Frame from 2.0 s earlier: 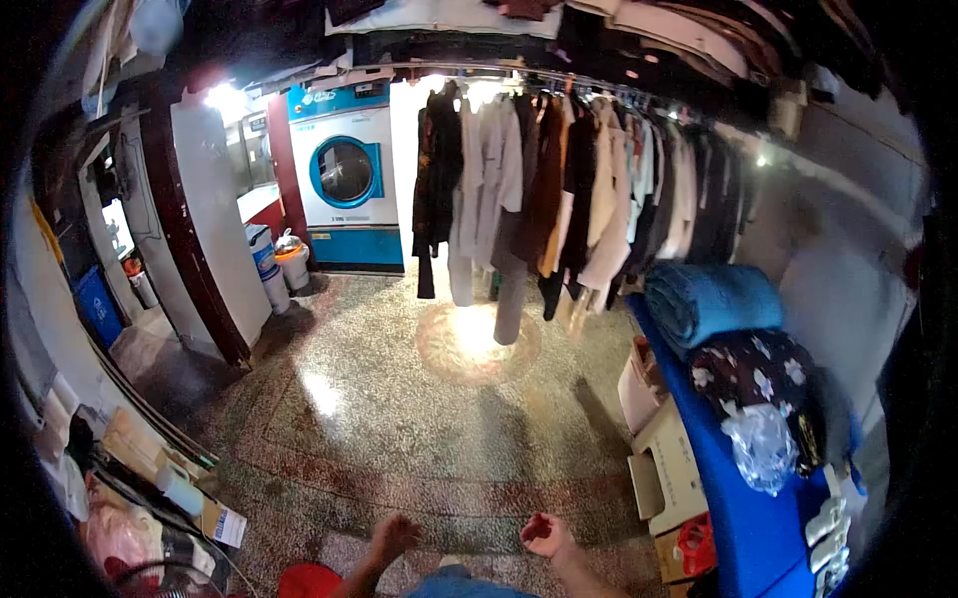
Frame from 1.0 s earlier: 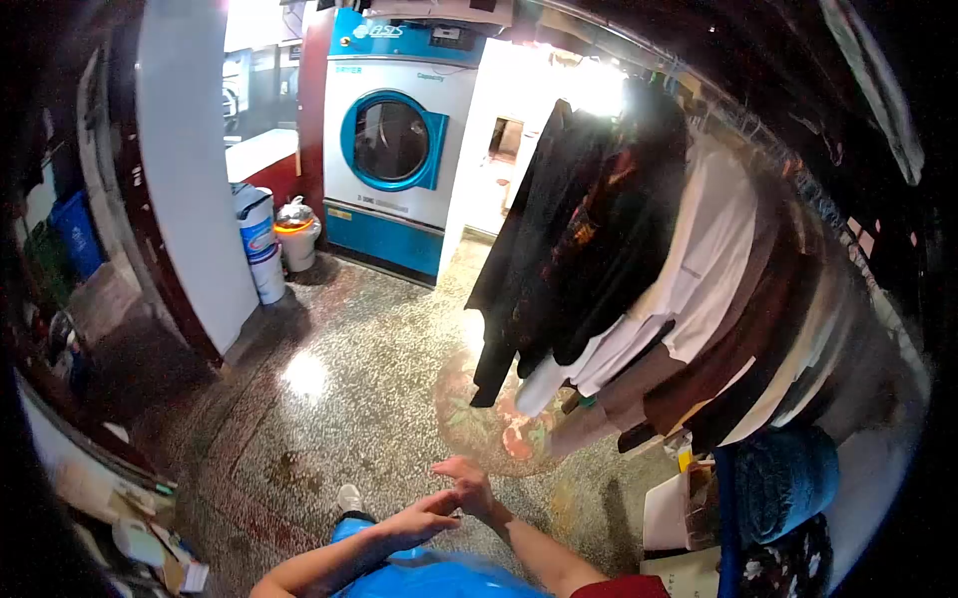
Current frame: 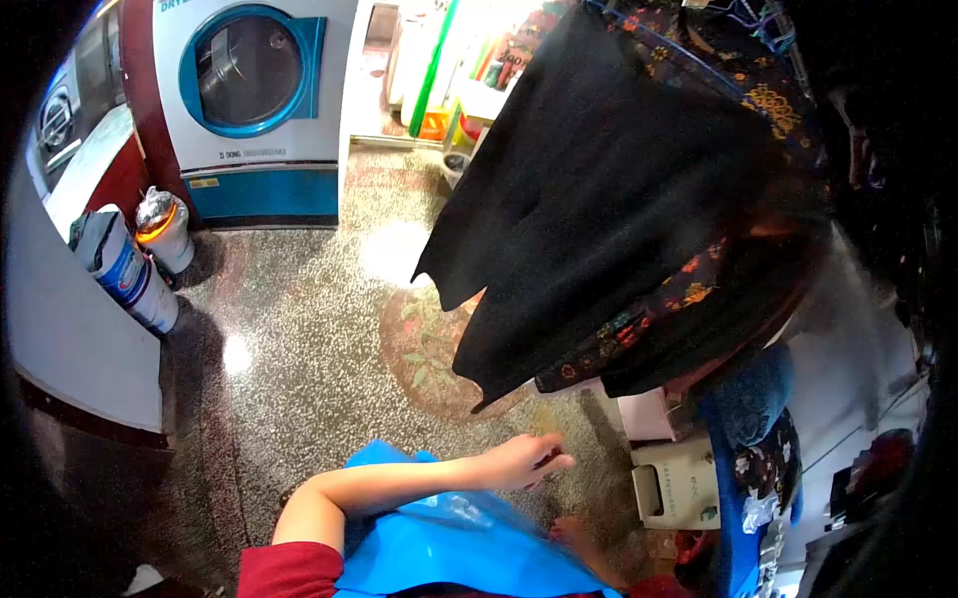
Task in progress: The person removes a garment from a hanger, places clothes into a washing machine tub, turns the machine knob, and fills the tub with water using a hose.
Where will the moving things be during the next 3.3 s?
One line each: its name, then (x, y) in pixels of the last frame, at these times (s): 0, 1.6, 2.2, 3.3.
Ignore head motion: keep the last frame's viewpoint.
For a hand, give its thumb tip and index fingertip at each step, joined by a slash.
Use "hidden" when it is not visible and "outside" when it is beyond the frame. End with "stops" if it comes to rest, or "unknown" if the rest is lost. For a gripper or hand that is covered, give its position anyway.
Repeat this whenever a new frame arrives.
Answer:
black trousers on blue hanger: (584, 209) (509, 146) (523, 155) (422, 117)
dark floral blouse: (718, 194) (718, 194) (697, 148) (636, 43)
black long-sleeved top: (741, 306) (741, 306) (741, 306) (690, 179)
left hand: (570, 462)/(552, 458) outside (728, 2)/(749, 16) outside
right hand: (555, 520)/(552, 524) (541, 499)/(549, 491) (534, 492)/(535, 488) (807, 136)/(816, 145)

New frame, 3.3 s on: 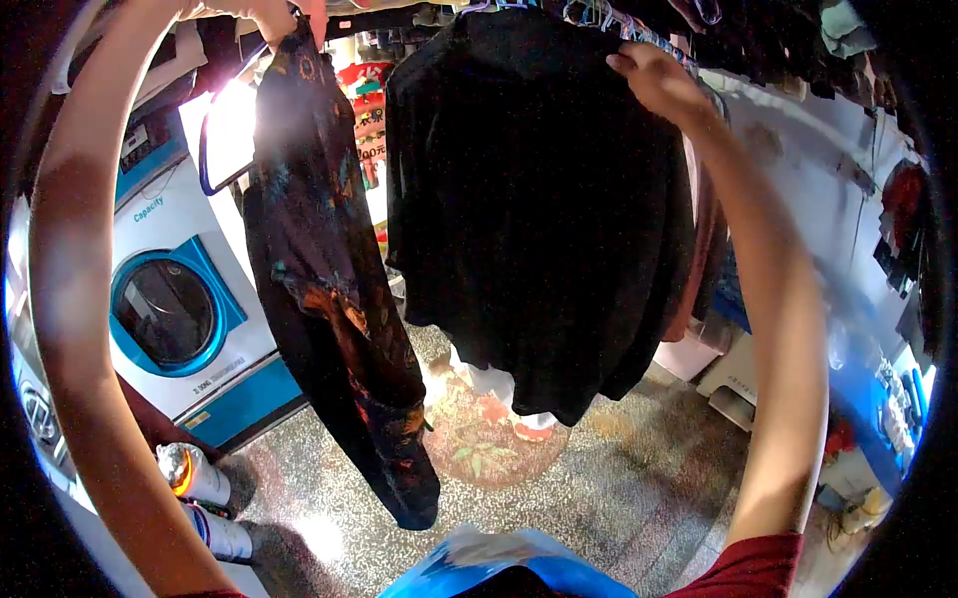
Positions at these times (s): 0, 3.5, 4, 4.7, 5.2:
black trousers on blue hanger: (292, 336) hidden hidden hidden (340, 320)
dark floral blouse: (329, 239) hidden hidden (374, 315) (374, 315)
black long-sleeved top: (524, 209) hidden hidden (594, 326) (591, 306)

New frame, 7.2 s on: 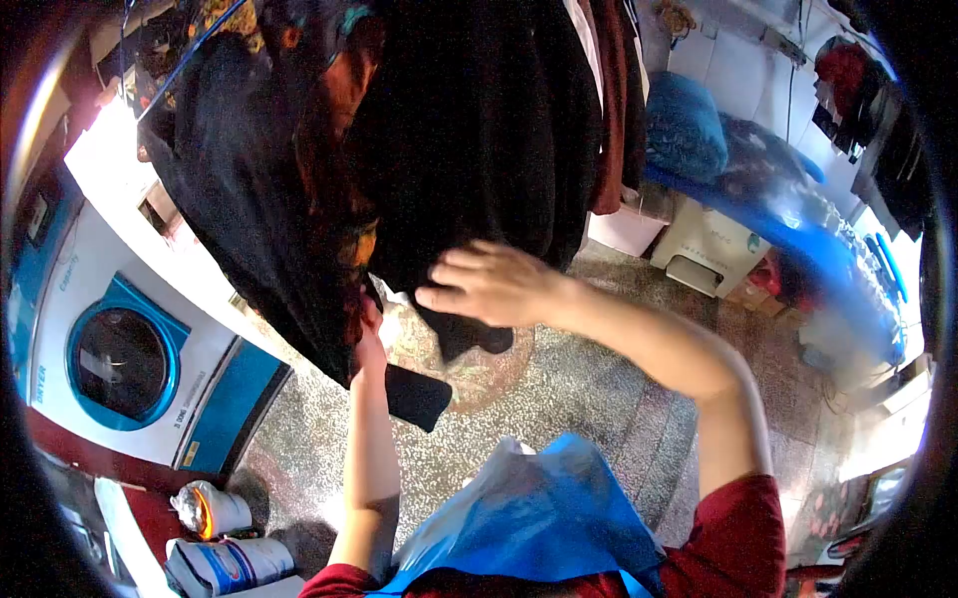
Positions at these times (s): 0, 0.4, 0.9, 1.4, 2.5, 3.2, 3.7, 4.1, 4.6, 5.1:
black long-sleeved top: (434, 164) (382, 90) (347, 136) (253, 179) (294, 141) (333, 208) (264, 244) (253, 225) (335, 169) (297, 191)
black buttoned jacket: (546, 135) (527, 101) (481, 125) (444, 128) (449, 97) (544, 172) (499, 178) (499, 167) (543, 141) (589, 142)
left hand: (359, 303)/(363, 295) (508, 228)/(516, 216) (381, 211)/(352, 168) (301, 226)/(289, 187) (340, 236)/(333, 200) (398, 217)/(392, 198) (293, 256)/(279, 235) (235, 269)/(211, 247) (377, 265)/(377, 250) (333, 248)/(331, 238)
right hand: (459, 302)/(437, 289) (497, 245)/(504, 216) (509, 221)/(497, 205) (456, 223)/(446, 220) (436, 248)/(434, 240) (741, 183)/(739, 155) (715, 146)/(714, 131) (719, 128)/(714, 108) (702, 138)/(699, 117) (710, 125)/(704, 103)

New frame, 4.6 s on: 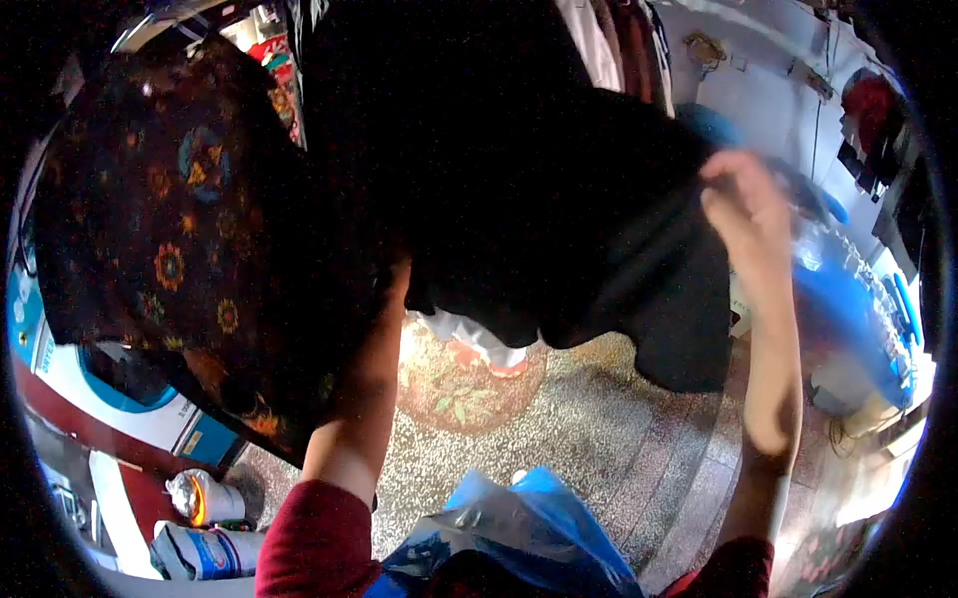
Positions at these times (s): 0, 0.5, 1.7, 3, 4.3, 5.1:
black long-sleeved top: (352, 194) (314, 212) (215, 249) (246, 236) (251, 251) (263, 238)
black buttoned jacket: (546, 194) (558, 200) (522, 198) (490, 156) (489, 163) (462, 133)
left hand: (389, 289)/(390, 275) (348, 269)/(347, 259) (275, 300)/(277, 271) (283, 288)/(282, 291) (248, 385)/(234, 366) (343, 293)/(315, 252)
right hand: (710, 199)/(710, 176) (723, 182)/(718, 157) (737, 140)/(736, 117) (746, 133)/(740, 100) (753, 145)/(743, 108) (541, 395)/(513, 332)

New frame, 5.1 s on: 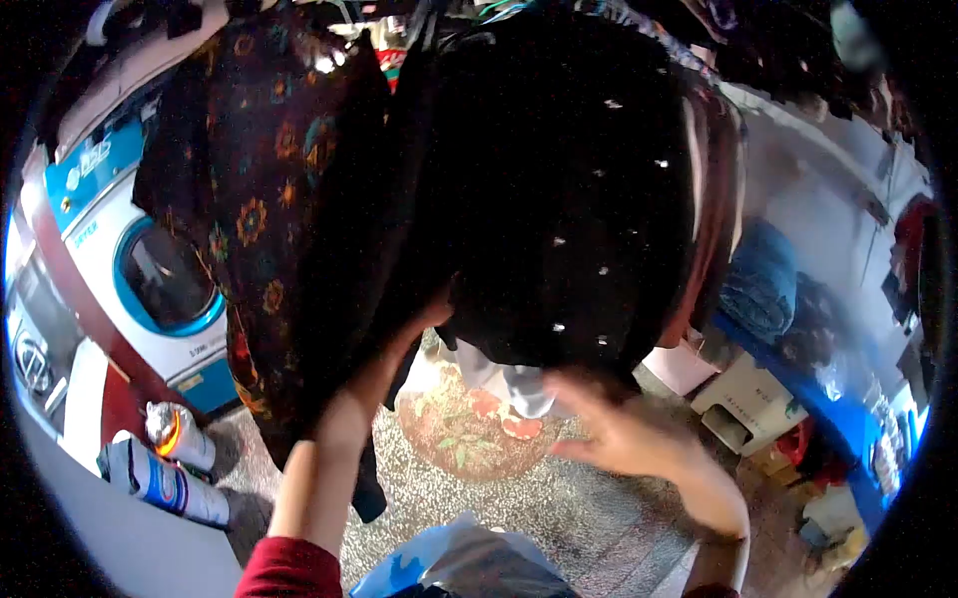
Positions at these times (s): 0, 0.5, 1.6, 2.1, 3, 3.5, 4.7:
black trousers on blue hanger: (367, 486) (367, 486) (367, 486) (392, 260) (389, 289) (324, 175) (375, 199)
black long-sleeved top: (382, 224) (515, 210) stops
left hand: (426, 300)/(417, 256) (642, 319)/(682, 259) (494, 447)/(500, 410) (372, 358)/(362, 327) (327, 187)/(332, 168) (340, 209)/(358, 180) (267, 179)/(259, 144)
right hand: (589, 428)/(582, 369) (569, 527)/(551, 497) (490, 322)/(492, 287) (476, 380)/(479, 352) (459, 231)/(437, 229) (457, 132)/(399, 118) (506, 225)/(439, 213)

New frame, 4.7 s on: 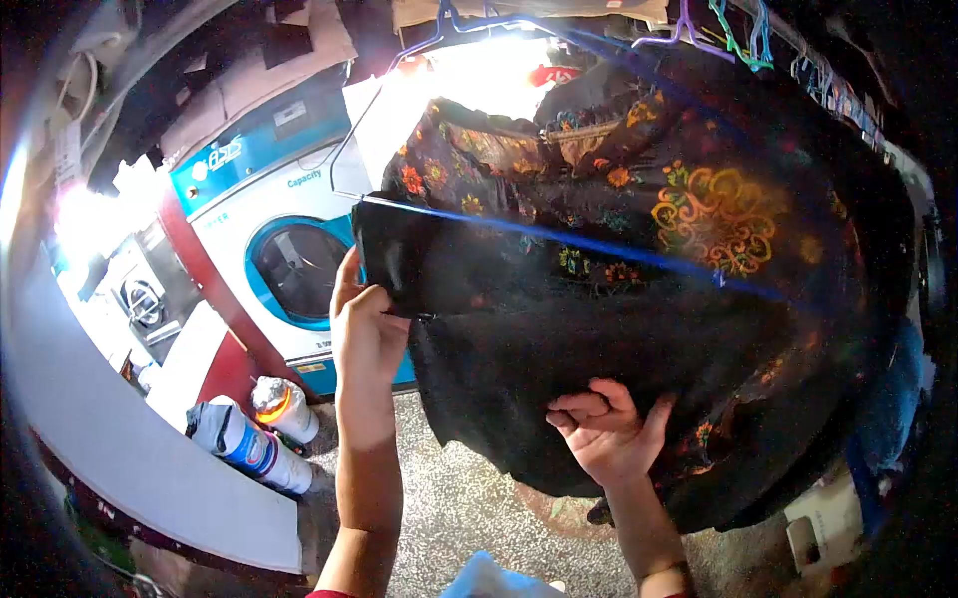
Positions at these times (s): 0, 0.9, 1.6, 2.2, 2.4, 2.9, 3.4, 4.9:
black trousers on blue hanger: (524, 359) (601, 429) (601, 429) (601, 429) (601, 429) hidden hidden hidden
black long-sleeved top: hidden (771, 411) (760, 386) (740, 346) (701, 354) (676, 326) (683, 396) hidden
black buttoned jacket: (853, 314) (853, 314) (776, 395) (719, 392) (703, 390) (667, 404) (649, 428) (666, 418)
cream knit sweater: hidden hidden hidden hidden (869, 458) (863, 370) (849, 352) (868, 351)
pale beige trousers: hidden hidden hidden (735, 476) (735, 476) (758, 448) (735, 410) (763, 411)
left hand: (389, 295)/(378, 245) (352, 334)/(356, 294) (773, 508)/(788, 443) (682, 471)/(700, 425) (643, 471)/(665, 427) (596, 470)/(601, 442) (628, 473)/(636, 448) (613, 476)/(632, 459)
right hand: (674, 396)/(600, 381) (721, 525)/(762, 513) (621, 584)/(626, 573) (642, 529)/(672, 494) (727, 462)/(734, 433) (805, 403)/(806, 379) (803, 393)/(809, 379) (823, 377)/(827, 366)

